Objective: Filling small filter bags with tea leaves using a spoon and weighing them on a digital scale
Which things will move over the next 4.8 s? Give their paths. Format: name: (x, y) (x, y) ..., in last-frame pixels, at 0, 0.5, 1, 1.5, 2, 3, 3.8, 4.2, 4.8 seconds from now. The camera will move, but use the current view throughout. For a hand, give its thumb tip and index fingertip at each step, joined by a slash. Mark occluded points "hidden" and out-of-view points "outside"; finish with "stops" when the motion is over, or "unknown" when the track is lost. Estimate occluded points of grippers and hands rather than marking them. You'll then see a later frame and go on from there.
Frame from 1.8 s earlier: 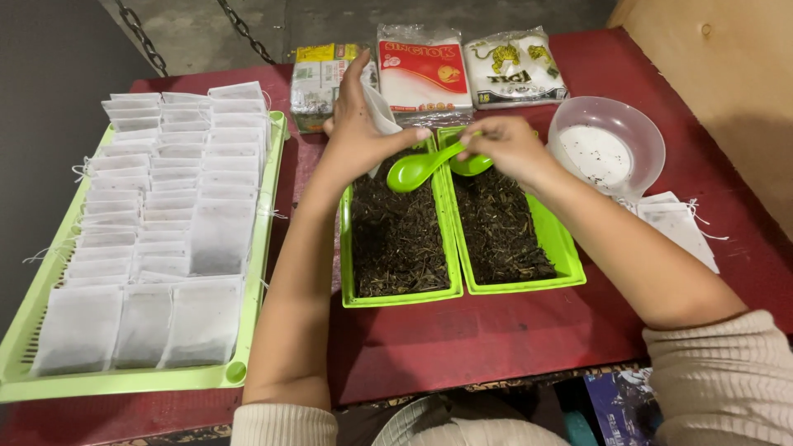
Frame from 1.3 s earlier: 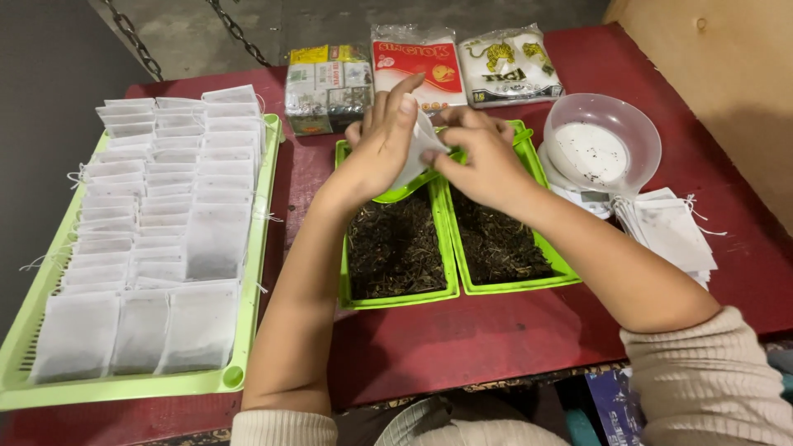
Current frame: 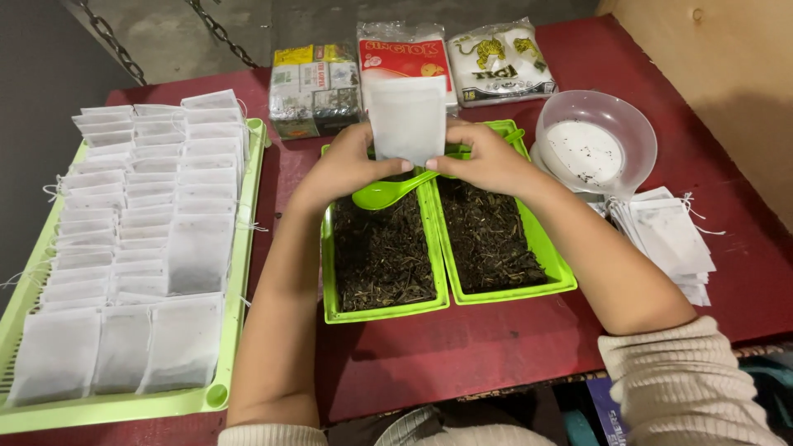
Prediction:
white filter bag with tea leaves: (408, 121) (418, 124) (414, 131) (413, 137) (411, 127) (419, 136) (418, 152) (419, 147) (404, 143)
left hand: (409, 170)/(405, 140) (423, 170)/(422, 150) (416, 177)/(414, 155) (414, 186)/(422, 167) (410, 180)/(412, 158) (413, 160)/(412, 144) (412, 156)/(414, 148) (404, 157)/(406, 131) (395, 124)/(389, 92)
right hand: (427, 164)/(417, 148) (429, 169)/(420, 150) (426, 170)/(416, 157) (428, 174)/(412, 168) (426, 176)/(418, 165) (427, 160)/(426, 144) (430, 156)/(427, 147) (433, 150)/(430, 142) (428, 153)/(436, 158)

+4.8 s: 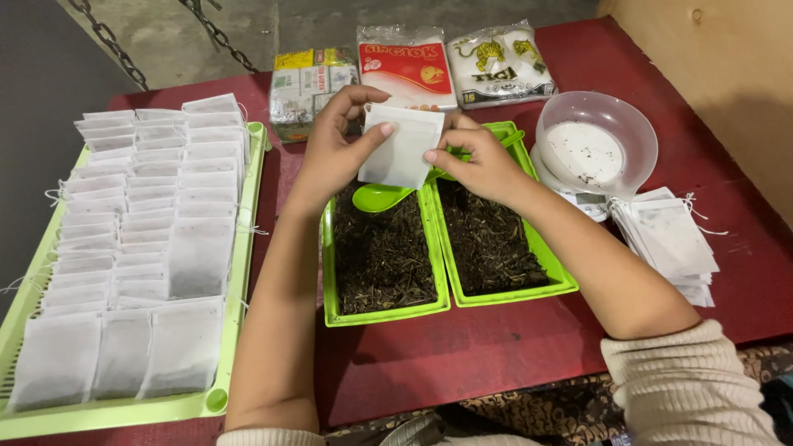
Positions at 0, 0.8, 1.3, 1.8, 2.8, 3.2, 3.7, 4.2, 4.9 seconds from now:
white filter bag with tea leaves: (400, 146) (399, 135) (405, 144) (418, 139) (581, 116) (611, 104) (590, 131) (584, 133) (576, 140)
left hand: (392, 127)/(385, 95) (399, 147)/(381, 74) (406, 158)/(395, 74) (406, 180)/(396, 89) (359, 131)/(364, 130) (339, 128)/(352, 127) (350, 142)/(354, 130) stops
right hand: (425, 156)/(433, 161) (430, 149)/(432, 150) (420, 169)/(415, 155) (437, 145)/(430, 127) (604, 107)/(603, 104) (633, 107)/(635, 113) (607, 127)/(615, 127) (621, 118)/(621, 114) (626, 113)/(633, 103)

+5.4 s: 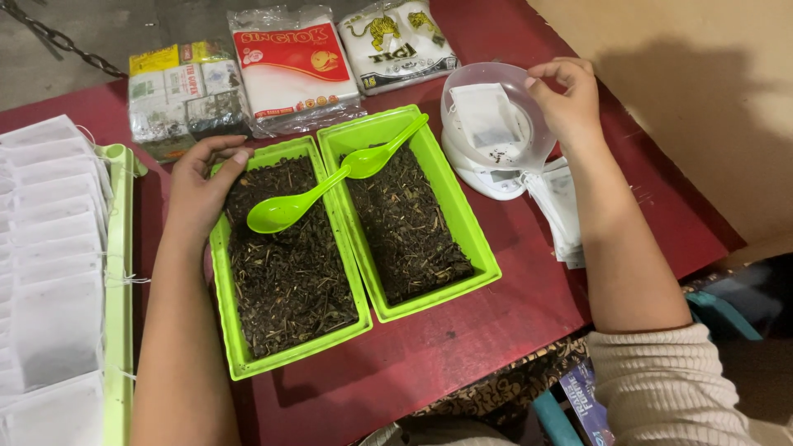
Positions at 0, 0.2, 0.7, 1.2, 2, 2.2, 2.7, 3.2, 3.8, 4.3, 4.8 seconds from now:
right hand: (531, 81)/(531, 71) (529, 80)/(529, 74) (530, 81)/(529, 74) (527, 86)/(524, 79) (501, 125)/(507, 102) (504, 126)/(509, 102) (525, 92)/(525, 84) (533, 86)/(529, 81) (528, 91)/(524, 85) (493, 100)/(486, 85) (484, 95)/(472, 96)

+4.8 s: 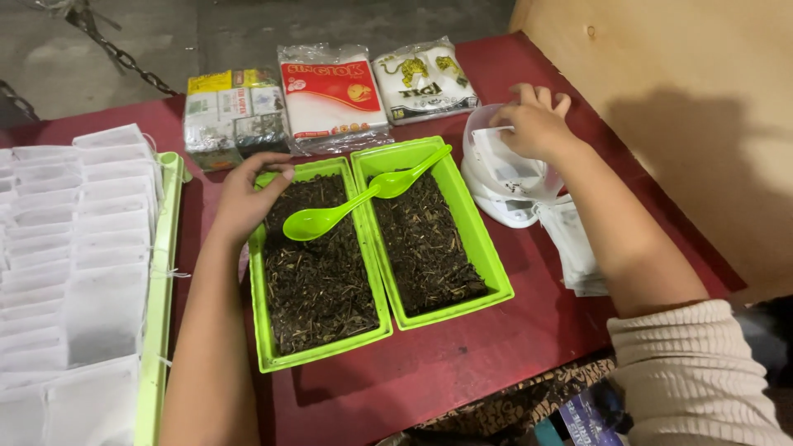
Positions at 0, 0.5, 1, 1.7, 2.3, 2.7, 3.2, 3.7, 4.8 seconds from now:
white filter bag with tea leaves: (501, 152) (492, 120) (364, 213) (198, 258) (93, 359) (94, 353) (101, 342) stops
stack of empty white filter bags: (574, 245) (574, 245) (574, 245) (574, 245) (574, 245) (574, 245) (574, 245) (574, 245) (593, 258)
left hand: (292, 173)/(291, 161) (314, 170)/(317, 147) (355, 200)/(362, 194) (179, 289)/(182, 274) (90, 386)/(61, 362) (117, 383)/(97, 320) (130, 358)/(108, 308) (129, 354)/(105, 304) (375, 250)/(361, 191)
right hand: (501, 132)/(490, 132) (510, 106)/(516, 99) (369, 173)/(365, 152) (249, 218)/(236, 210) (124, 304)/(119, 299) (144, 290)/(147, 280) (171, 255)/(168, 249) (289, 208)/(289, 198) (540, 240)/(568, 193)

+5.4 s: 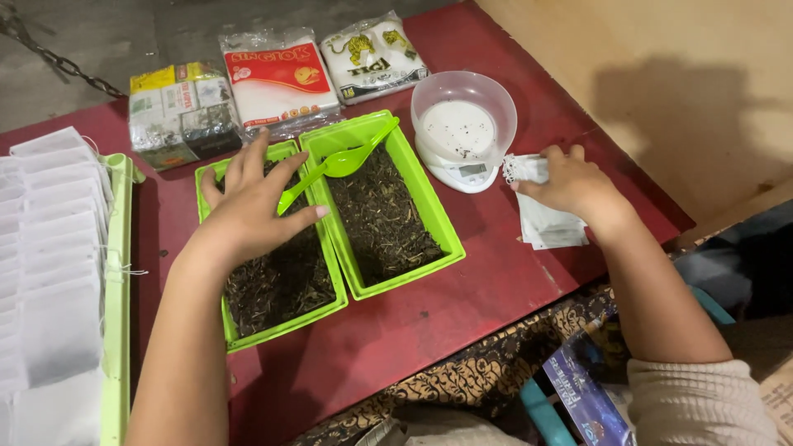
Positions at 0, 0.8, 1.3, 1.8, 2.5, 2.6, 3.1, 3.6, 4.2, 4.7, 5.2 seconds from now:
empty white filter bag: hidden (556, 187) (555, 186) (561, 182) (322, 199) (317, 202) (305, 198) (318, 198) (313, 193) (304, 190) (293, 174)
left hand: (323, 211)/(305, 158) (282, 200)/(279, 151) (268, 200)/(267, 154) (280, 206)/(277, 157) (301, 184)/(305, 174) (307, 181)/(299, 180) (290, 170)/(296, 150) (289, 177)/(287, 169) (289, 182)/(283, 171) (283, 165)/(282, 170) (280, 165)/(283, 143)
right hand: (512, 183)/(546, 158) (551, 165)/(535, 154) (552, 156)/(540, 157) (547, 148)/(541, 166) (308, 179)/(313, 168) (303, 173)/(312, 166) (316, 168)/(312, 159) (308, 166)/(306, 162) (305, 159)/(311, 153) (295, 161)/(313, 155) (302, 171)/(301, 164)

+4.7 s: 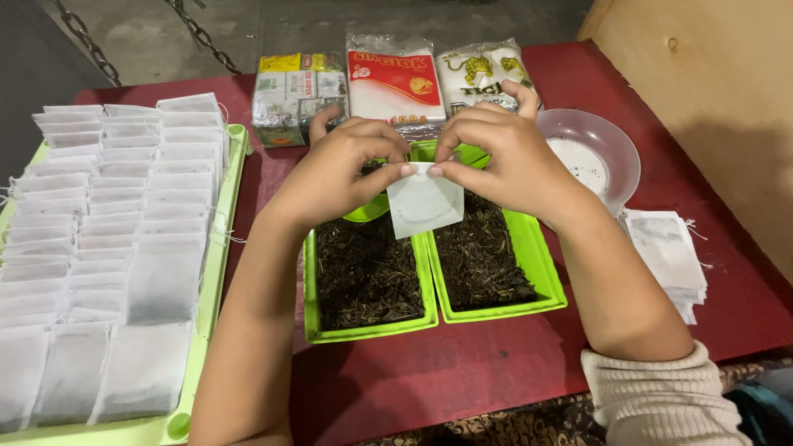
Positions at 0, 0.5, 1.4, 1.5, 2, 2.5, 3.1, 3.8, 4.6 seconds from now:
empty white filter bag: (425, 201) (420, 184) (419, 190) (420, 189) (418, 191) (421, 189) (416, 200) stops
left hand: (412, 172)/(404, 176) (414, 173)/(423, 151) (416, 205)/(407, 189) (415, 201)/(408, 191) (413, 198)/(412, 188) (409, 193)/(415, 190) (413, 192)/(414, 182) (424, 205)/(406, 191) (407, 193)/(419, 182)
right hand: (428, 171)/(447, 169) (430, 182)/(427, 174) (428, 189)/(433, 191) (429, 193)/(438, 188) (422, 193)/(429, 189) (423, 204)/(432, 188) (436, 191)/(434, 185) (441, 189)/(437, 186) (437, 180)/(441, 192)

